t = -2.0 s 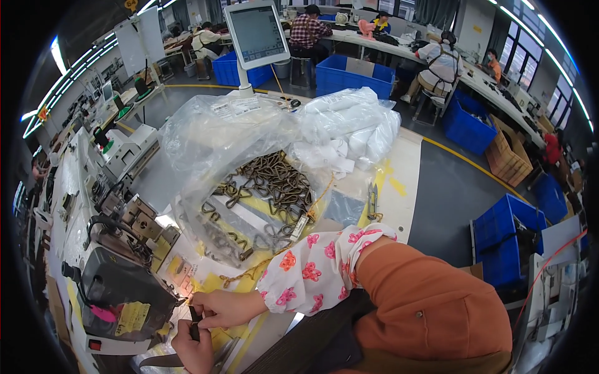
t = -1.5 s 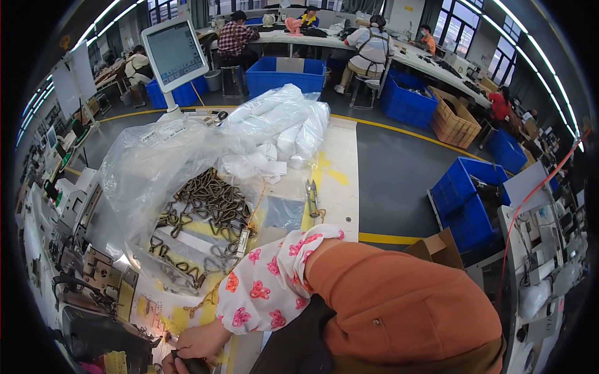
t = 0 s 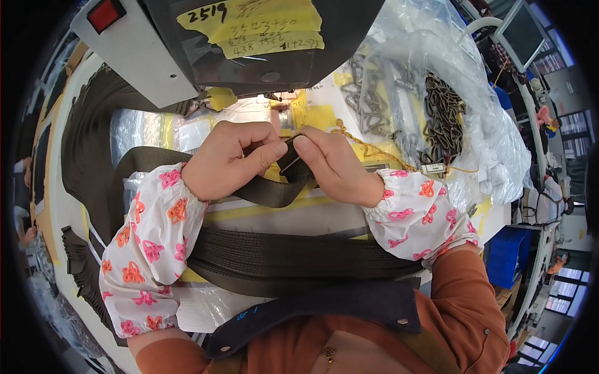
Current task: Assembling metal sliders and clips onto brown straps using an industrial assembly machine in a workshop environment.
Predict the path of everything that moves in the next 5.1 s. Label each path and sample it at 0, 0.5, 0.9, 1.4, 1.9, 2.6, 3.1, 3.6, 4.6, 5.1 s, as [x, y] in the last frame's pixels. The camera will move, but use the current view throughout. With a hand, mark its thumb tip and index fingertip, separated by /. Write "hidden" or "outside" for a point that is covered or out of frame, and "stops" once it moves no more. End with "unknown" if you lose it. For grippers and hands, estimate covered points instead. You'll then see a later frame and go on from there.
brown webbing strap: [145, 158] [144, 156] [178, 143] [174, 130] [179, 134] [174, 115] [167, 108] [171, 110] [165, 104] [161, 102]
metal snap hook clip: [291, 164] [284, 160] [335, 151] [316, 125] [317, 109] [306, 112] [298, 114] hidden hidden hidden
left hand: [281, 148]/[271, 160] [273, 144]/[275, 145] [291, 172]/[300, 156] [267, 139]/[274, 123] [268, 143]/[279, 121] [262, 153]/[277, 132] [252, 135]/[275, 120] [256, 131]/[273, 118] [252, 114]/[262, 105] [243, 106]/[257, 98]
right hand: [294, 143]/[300, 150] [292, 144]/[292, 147] [316, 105]/[297, 121] [290, 123]/[302, 101] [298, 127]/[297, 99] [298, 134]/[291, 119] [302, 133]/[292, 120] [302, 131]/[293, 121] [310, 117]/[287, 103] [311, 107]/[288, 95]

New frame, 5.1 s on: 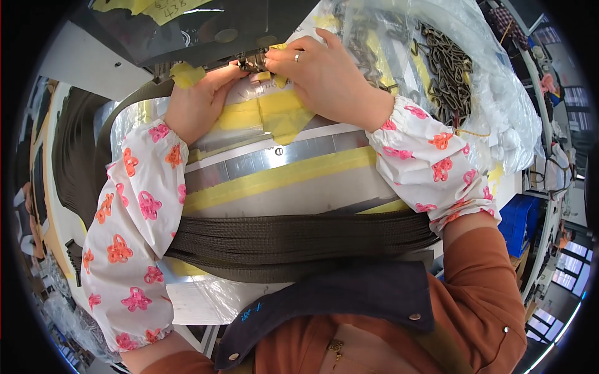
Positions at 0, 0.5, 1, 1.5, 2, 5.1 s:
brown webbing strap: [136, 94] [141, 99] [134, 100] [111, 112] [106, 122] [100, 114]
left hand: [225, 82]/[240, 71] [242, 100]/[251, 89] [241, 107]/[246, 101] [228, 89]/[243, 79] [216, 87]/[214, 76] [238, 176]/[263, 151]
right hand: [300, 73]/[272, 63] [297, 96]/[275, 84] [296, 98]/[278, 88] [290, 84]/[274, 79] [294, 77]/[279, 68] [457, 84]/[457, 79]

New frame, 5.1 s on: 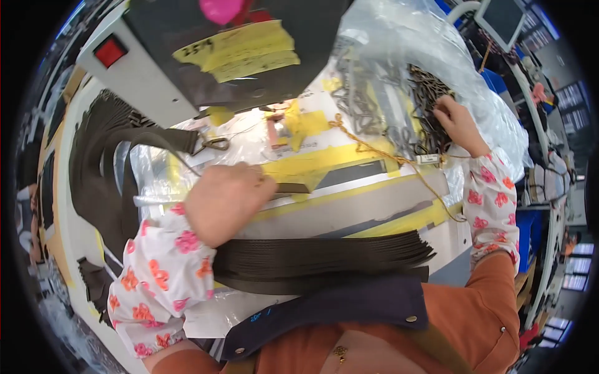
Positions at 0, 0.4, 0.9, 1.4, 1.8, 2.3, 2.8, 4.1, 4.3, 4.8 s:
brown webbing strap: [192, 201] [160, 200] [155, 178] [160, 172] [163, 173] [165, 182] [162, 176] [182, 148] stops
metal snap hook clip: [436, 108] [385, 131] [298, 133] [278, 130] [303, 165] [306, 167] [286, 158] [304, 132] [309, 121] [302, 121]
left hand: [251, 202]/[272, 182] [367, 194]/[359, 182] [275, 150]/[265, 151] [273, 150]/[265, 136] [273, 146]/[270, 137] [271, 161]/[282, 125] [278, 137]/[271, 143] [255, 149]/[269, 131] [258, 150]/[272, 131] [266, 152]/[274, 130]
right hand: [438, 111]/[437, 107] [381, 124]/[371, 120] [298, 138]/[297, 124] [281, 141]/[288, 143] [290, 144]/[288, 167] [289, 128]/[287, 156] [288, 135]/[293, 147] [279, 139]/[289, 108] [290, 135]/[289, 107] [286, 140]/[284, 116]

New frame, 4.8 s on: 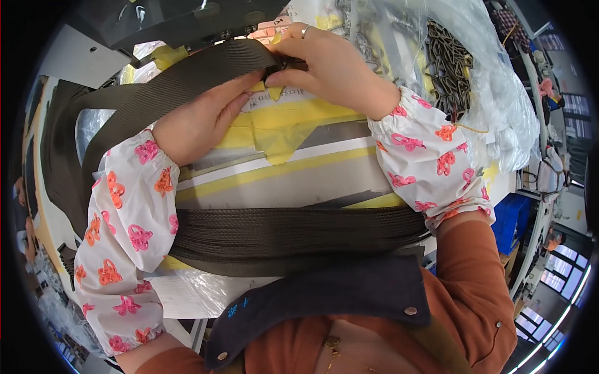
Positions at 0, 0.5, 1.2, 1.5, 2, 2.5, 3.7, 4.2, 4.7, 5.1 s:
brown webbing strap: [145, 106] [134, 102] [128, 99] [125, 109] [125, 102] [120, 94] [118, 97] [116, 98] [113, 92] [140, 76]
metal snap hook clip: [293, 64] [283, 62] [269, 59] hidden hidden hidden hidden hidden hidden [265, 50]
left hand: [244, 101]/[257, 74] [241, 109]/[253, 84] [225, 96]/[248, 77] [232, 90]/[246, 74] [230, 84]/[238, 71] [227, 72]/[236, 61] [232, 94]/[236, 87] [227, 83]/[235, 75] [227, 66]/[232, 60] [129, 68]/[127, 68]
right hand: [271, 86]/[271, 57] [278, 90]/[266, 74] [286, 87]/[268, 73] [284, 86]/[274, 76] [284, 83]/[274, 73] [284, 67]/[271, 59] [282, 85]/[271, 77] [285, 80]/[274, 72] [285, 65]/[265, 53] [279, 65]/[271, 53]

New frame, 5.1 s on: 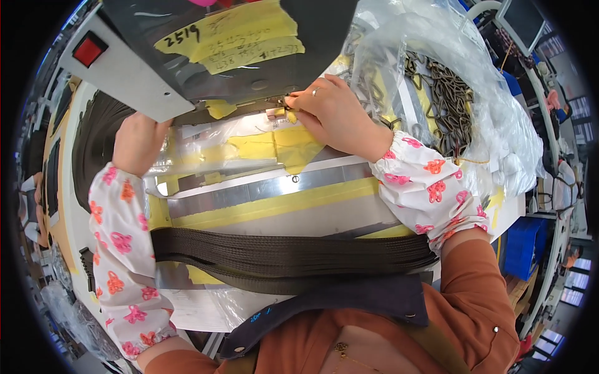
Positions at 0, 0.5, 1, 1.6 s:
brown webbing strap: [183, 117] [170, 132] [111, 137] hidden
metal snap hook clip: [288, 101] [277, 127] [211, 121] [211, 121]
left hand: [171, 108]/[169, 107] [152, 134]/[143, 135] [104, 143]/[97, 135] [176, 162]/[156, 181]
right hand: [300, 116]/[293, 105] [287, 140]/[283, 129] [260, 223]/[259, 206] [317, 226]/[325, 221]

